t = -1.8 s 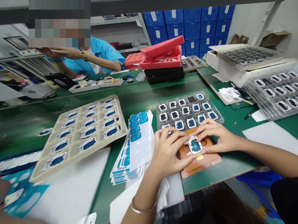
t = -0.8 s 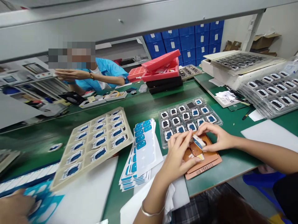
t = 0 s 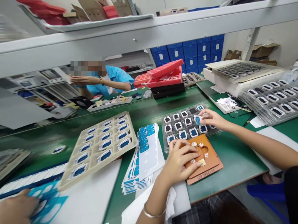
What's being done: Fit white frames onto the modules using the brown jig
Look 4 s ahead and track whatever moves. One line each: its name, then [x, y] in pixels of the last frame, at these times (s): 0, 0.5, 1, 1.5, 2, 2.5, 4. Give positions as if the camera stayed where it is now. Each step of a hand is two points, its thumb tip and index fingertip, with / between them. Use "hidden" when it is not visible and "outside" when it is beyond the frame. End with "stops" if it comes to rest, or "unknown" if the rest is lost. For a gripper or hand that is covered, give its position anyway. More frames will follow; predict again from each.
white frame with blue film: [198, 119] [195, 114] [193, 110] stops
blue film piece: hidden hidden hidden [145, 143] [184, 132] [199, 152] [199, 153]
left hand: [201, 163]/[201, 156] [204, 166]/[202, 156] [205, 166]/[203, 158] [205, 165]/[203, 159] [199, 159]/[198, 157] [195, 157]/[195, 155] [199, 164]/[200, 156]
right hand: [199, 121]/[198, 117] [185, 111]/[181, 112] [146, 152]/[146, 145] [147, 151]/[145, 146] [186, 129]/[184, 131] [202, 147]/[198, 154] [190, 130]/[186, 129]

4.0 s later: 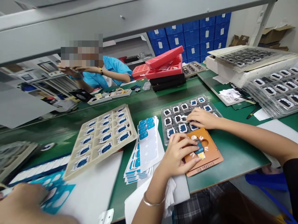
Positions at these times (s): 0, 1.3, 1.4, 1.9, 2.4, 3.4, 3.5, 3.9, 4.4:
white plastic frame: [186, 118] [202, 134] [202, 137] [197, 145] [197, 145] [201, 139] [201, 141] [200, 146] [198, 146]
blue film piece: [199, 147] [199, 147] [198, 148] [197, 146] [197, 146] [201, 139] [200, 141] [198, 148] [197, 147]
left hand: [199, 158]/[200, 150] [197, 155]/[199, 150] [196, 153]/[196, 147] [199, 156]/[193, 138] [199, 155]/[194, 140] [200, 156]/[196, 132] [199, 154]/[195, 132] [198, 155]/[196, 140] [193, 150]/[194, 142]
right hand: [190, 123]/[186, 122] [207, 141]/[205, 135] [206, 144]/[204, 137] [201, 154]/[199, 145] [202, 153]/[199, 144] [206, 149]/[199, 131] [205, 153]/[198, 133] [202, 148]/[198, 145] [202, 149]/[197, 142]

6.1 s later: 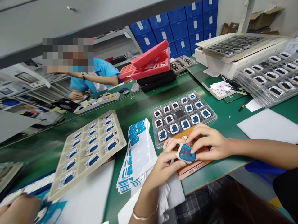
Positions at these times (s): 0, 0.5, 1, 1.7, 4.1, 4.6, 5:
white plastic frame: [186, 153] [185, 152] [186, 153] [186, 152] [174, 144] [176, 144] [178, 143]
blue film piece: [187, 153] [188, 146] [191, 140] [192, 135] hidden hidden hidden
left hand: [186, 163]/[190, 164] [185, 160]/[186, 161] [186, 161]/[185, 163] [183, 159]/[183, 162] [173, 148]/[175, 148] [177, 153]/[178, 151] [181, 155]/[185, 148]
right hand: [193, 158]/[193, 154] [193, 147]/[195, 146] [195, 138]/[198, 137] [196, 134]/[199, 133] unknown

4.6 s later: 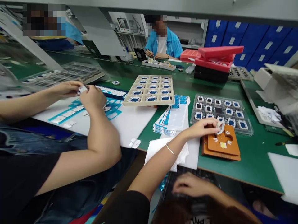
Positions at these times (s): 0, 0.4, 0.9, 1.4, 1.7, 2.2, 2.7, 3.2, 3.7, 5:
white plastic frame: [220, 127] [221, 127] [220, 135] [222, 130] [217, 122] [217, 121] [219, 125] [232, 131] [238, 133] [227, 132]
blue film piece: hidden hidden hidden [178, 103] [178, 102] [226, 128] [219, 137] [221, 137] [220, 136] [221, 134]
left hand: [222, 132]/[214, 134] [225, 135]/[220, 135] [217, 143]/[220, 143] [221, 139]/[221, 139] [218, 132]/[219, 132] [218, 128]/[218, 128] [218, 130]/[219, 131] [221, 139]/[222, 140] [221, 143]/[222, 142] [218, 130]/[217, 130]

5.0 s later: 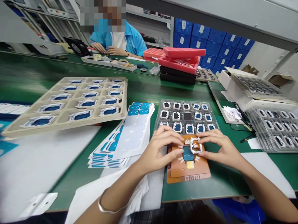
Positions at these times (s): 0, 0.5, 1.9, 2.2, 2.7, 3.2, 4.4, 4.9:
white plastic frame: [196, 146] [189, 152] [212, 135] [212, 135] [201, 145] [195, 145] [195, 116] [192, 117]
blue film piece: [188, 154] [189, 153] [213, 135] [212, 135] [200, 145] [194, 145] [195, 116] hidden
left hand: [183, 150]/[183, 148] [190, 165]/[188, 144] [188, 160]/[192, 133] [187, 160]/[193, 149] [185, 158]/[196, 144] [184, 162]/[195, 146] [186, 160]/[194, 160] [188, 162]/[194, 160]
right hand: [199, 153]/[197, 145] [193, 160]/[191, 151] [220, 135]/[207, 133] [218, 137]/[206, 132] [205, 154]/[196, 137] [197, 154]/[192, 138] [190, 120]/[188, 112] [151, 114]/[152, 110]

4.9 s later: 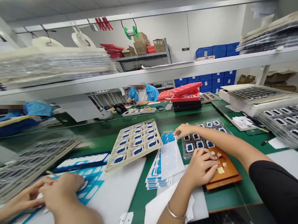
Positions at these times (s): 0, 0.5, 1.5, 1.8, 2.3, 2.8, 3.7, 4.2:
white plastic frame: [201, 126] [201, 126] [201, 126] [201, 126] [201, 126] [201, 127] [219, 148] [218, 147]
blue film piece: [171, 139] [182, 143] [216, 157] stops
left hand: [216, 166]/[221, 165] [218, 167]/[220, 167] [208, 157]/[211, 161] [210, 160]/[212, 163] [218, 168]/[220, 165] [219, 168]/[220, 165] [216, 166]/[218, 163] [214, 162]/[212, 153]

